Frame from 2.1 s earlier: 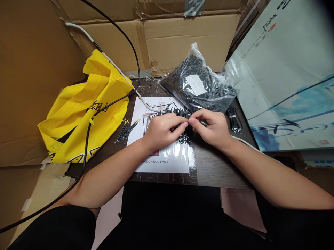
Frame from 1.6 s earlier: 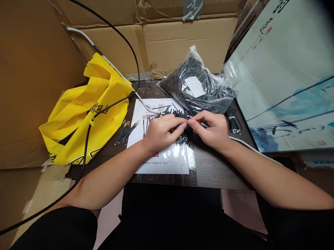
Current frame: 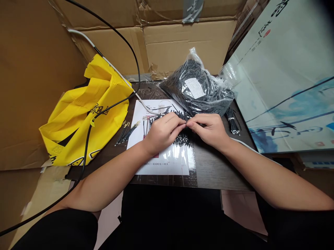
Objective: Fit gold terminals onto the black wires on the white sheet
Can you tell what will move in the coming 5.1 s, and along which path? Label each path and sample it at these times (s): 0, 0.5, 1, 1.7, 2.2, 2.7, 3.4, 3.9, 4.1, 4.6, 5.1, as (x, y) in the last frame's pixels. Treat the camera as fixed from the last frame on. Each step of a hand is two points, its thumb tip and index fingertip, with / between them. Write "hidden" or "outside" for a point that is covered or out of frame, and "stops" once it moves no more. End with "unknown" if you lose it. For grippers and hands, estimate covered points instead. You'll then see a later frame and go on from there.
black wire with gold terminal: (186, 124) (187, 125) (192, 133) (189, 131) (187, 130) (179, 120) (162, 108) hidden hidden hidden hidden
left hand: (184, 127)/(185, 126) (185, 130)/(184, 129) (188, 139)/(186, 134) (187, 132)/(186, 140) (188, 131)/(186, 137) (180, 123)/(180, 131) (127, 94)/(143, 113) (177, 177)/(163, 174) (179, 177)/(167, 175) (179, 168)/(169, 170) (179, 167)/(170, 168)
right hand: (186, 125)/(186, 128) (186, 124)/(188, 133) (197, 135)/(193, 129) (193, 129)/(195, 132) (191, 129)/(185, 120) (180, 120)/(174, 116) (172, 109)/(176, 112) (134, 125)/(132, 125) (124, 132)/(121, 132) (132, 129)/(135, 130) (131, 128)/(136, 129)

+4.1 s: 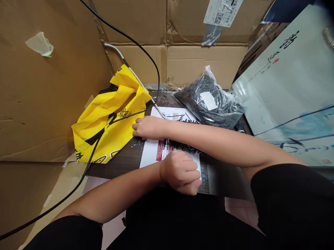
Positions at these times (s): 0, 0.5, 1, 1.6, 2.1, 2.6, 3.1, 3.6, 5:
black wire with gold terminal: hidden hidden hidden hidden (195, 121) (187, 117) (190, 121) (196, 125) (187, 117)
left hand: (199, 180)/(186, 178) (199, 172)/(188, 173) (199, 171)/(189, 172) (192, 134)/(187, 128) (193, 124)/(195, 122) (184, 120)/(183, 119) (189, 124)/(191, 123) (193, 129)/(194, 127) (186, 119)/(187, 118)
right hand: (142, 134)/(139, 135) (150, 132)/(152, 134) (150, 132)/(153, 133) (189, 128)/(186, 126) (218, 117)/(217, 110) (215, 111)/(216, 111) (216, 112)/(217, 114) (227, 110)/(221, 107) (192, 142)/(190, 135)

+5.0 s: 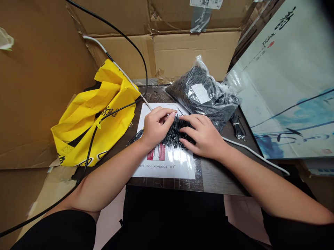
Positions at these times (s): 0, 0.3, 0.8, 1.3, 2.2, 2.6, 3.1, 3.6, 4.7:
black wire with gold terminal: (176, 112) (175, 112) (175, 112) (176, 112) (193, 130) (190, 129) (190, 128) hidden (184, 122)
left hand: (175, 114)/(177, 113) (175, 115)/(177, 114) (176, 115)/(177, 114) (176, 115)/(178, 115) (189, 136)/(189, 134) (187, 131)/(188, 130) (188, 132)/(188, 132) (189, 133)/(186, 135) (181, 124)/(182, 125)
right hand: (183, 139)/(181, 132) (183, 138)/(182, 133) (181, 143)/(183, 138) (181, 142)/(181, 140) (199, 127)/(198, 129) (196, 128)/(196, 129) (192, 131)/(190, 127) (193, 126)/(190, 126) (208, 150)/(208, 153)

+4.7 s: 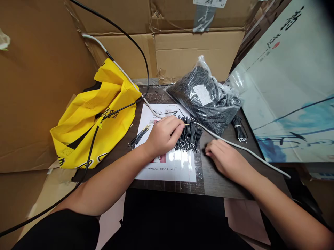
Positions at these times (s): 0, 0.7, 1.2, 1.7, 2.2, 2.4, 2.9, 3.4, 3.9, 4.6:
black wire with gold terminal: (186, 125) (187, 126) (188, 126) (188, 125) (187, 127) (188, 127) (189, 128) (188, 126) (173, 112) hidden
left hand: (183, 127)/(183, 128) (185, 129)/(187, 126) (185, 128)/(187, 125) (185, 128)/(187, 125) (186, 130)/(187, 127) (186, 130)/(187, 128) (187, 132)/(187, 129) (187, 127)/(187, 126) (162, 110)/(172, 117) (197, 180)/(182, 174)
right hand: (209, 153)/(209, 156) (191, 130)/(188, 126) (193, 129)/(189, 126) (194, 128)/(190, 126) (192, 131)/(188, 126) (191, 132)/(188, 126) (191, 131)/(189, 127) (191, 125)/(190, 126) (183, 117)/(185, 118) (146, 130)/(144, 131)

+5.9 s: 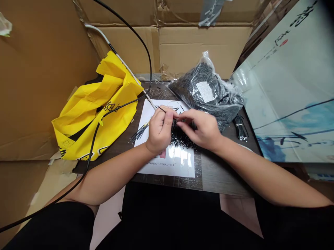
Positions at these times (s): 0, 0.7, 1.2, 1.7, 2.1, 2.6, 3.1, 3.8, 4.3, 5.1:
black wire with gold terminal: (164, 110) (178, 111) (186, 119) (189, 123) (193, 128) (193, 129) (193, 128) (194, 128) (193, 129) (195, 133)
left hand: (171, 114)/(178, 118) (178, 116)/(184, 117) (184, 123)/(187, 122) (187, 125)/(188, 125) (189, 130)/(191, 129) (190, 132)/(194, 129) (189, 131)/(193, 128) (190, 131)/(193, 128) (190, 130)/(193, 128) (192, 135)/(197, 131)
right hand: (183, 122)/(178, 116) (218, 103)/(216, 103) (223, 97)/(222, 98) (205, 126)/(208, 131) (198, 131)/(199, 129) (195, 133)/(196, 130) (196, 132)/(196, 129) (197, 131)/(197, 128) (195, 132)/(196, 128) (195, 135)/(197, 132)

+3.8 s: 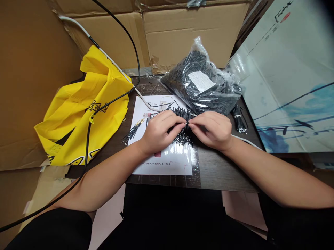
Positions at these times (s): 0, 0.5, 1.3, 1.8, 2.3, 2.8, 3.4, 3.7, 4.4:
black wire with gold terminal: (187, 124) (186, 124) (188, 129) (184, 134) (175, 133) (166, 108) (184, 126) (187, 127) (187, 128)
left hand: (183, 127)/(186, 124) (183, 127)/(187, 123) (185, 132)/(190, 127) (192, 150)/(192, 122) (186, 139)/(184, 131) (171, 109)/(173, 112) (182, 128)/(182, 127) (183, 130)/(186, 128) (183, 132)/(186, 128)
right hand: (191, 126)/(190, 123) (189, 128)/(189, 124) (189, 131)/(190, 128) (191, 136)/(194, 133) (199, 130)/(199, 130) (196, 124)/(197, 124) (192, 127)/(194, 125) (189, 131)/(190, 128) (189, 131)/(190, 129)

